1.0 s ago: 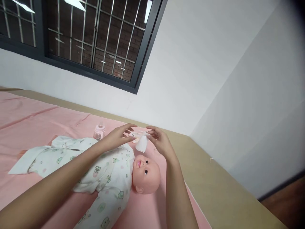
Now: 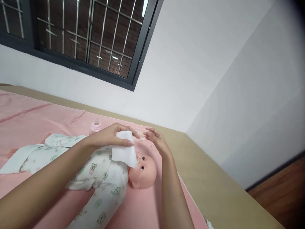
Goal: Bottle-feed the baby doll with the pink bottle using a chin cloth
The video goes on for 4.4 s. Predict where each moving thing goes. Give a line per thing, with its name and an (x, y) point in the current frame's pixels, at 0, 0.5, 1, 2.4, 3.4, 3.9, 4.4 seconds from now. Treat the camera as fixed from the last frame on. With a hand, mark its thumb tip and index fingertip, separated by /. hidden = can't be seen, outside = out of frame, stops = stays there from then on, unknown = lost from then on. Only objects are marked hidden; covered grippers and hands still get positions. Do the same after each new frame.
white chin cloth: (124, 149) (126, 167) (126, 164) (130, 158) (131, 159) (128, 164) (126, 164)
left hand: (135, 143)/(133, 143) (135, 162)/(128, 159) (128, 157)/(126, 156) (129, 152)/(136, 157) (132, 151)/(137, 152) (128, 162)/(128, 160) (127, 158)/(125, 157)
right hand: (148, 133)/(146, 129) (139, 145)/(140, 144) (140, 146)/(140, 145) (140, 146)/(140, 145) stops

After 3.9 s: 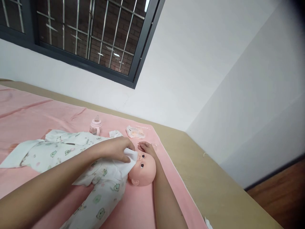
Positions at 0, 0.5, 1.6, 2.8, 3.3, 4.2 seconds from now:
white chin cloth: (128, 162) (126, 161) (128, 153) (131, 138) (134, 137) (134, 125)
left hand: (128, 159)/(128, 157) (127, 155)/(124, 154) (132, 148)/(134, 152) (128, 141)/(135, 132) (126, 138)/(127, 126) (92, 106)/(90, 105)
right hand: (139, 144)/(139, 144) (138, 143)/(138, 143) (138, 145)/(139, 144) (141, 129)/(137, 127) (140, 132)/(136, 130) (138, 133)/(139, 123)

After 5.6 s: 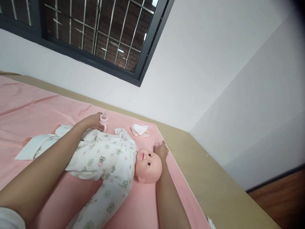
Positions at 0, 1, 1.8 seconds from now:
pink baby bottle: (102, 123) (130, 128) (134, 129)
clear bottle cap: (158, 146) (153, 118) (142, 115)
left hand: (101, 128)/(102, 114) (129, 135)/(133, 109) (136, 131)/(133, 106)
right hand: (156, 146)/(164, 141) (146, 123)/(158, 106) (130, 137)/(137, 116)

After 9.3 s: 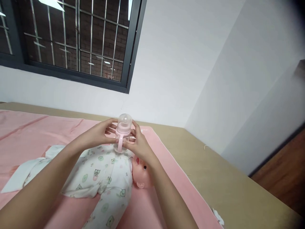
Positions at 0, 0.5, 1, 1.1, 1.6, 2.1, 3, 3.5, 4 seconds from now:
pink baby bottle: (122, 135) (121, 138) (119, 134) (118, 134) (96, 127) (86, 132) hidden hidden (82, 135)
clear bottle cap: (125, 122) (122, 124) (128, 129) (128, 128) (157, 135) (155, 147) stops
left hand: (121, 140)/(123, 124) (124, 144)/(128, 127) (113, 140)/(127, 127) (113, 140)/(126, 127) (98, 131)/(97, 121) (86, 134)/(85, 124) unknown
right hand: (118, 145)/(131, 119) (117, 148)/(129, 119) (125, 134)/(134, 116) (128, 132)/(137, 115) (154, 135)/(159, 130) (155, 144)/(158, 140) (162, 143)/(162, 143) (163, 144)/(167, 144) (153, 141)/(149, 144)

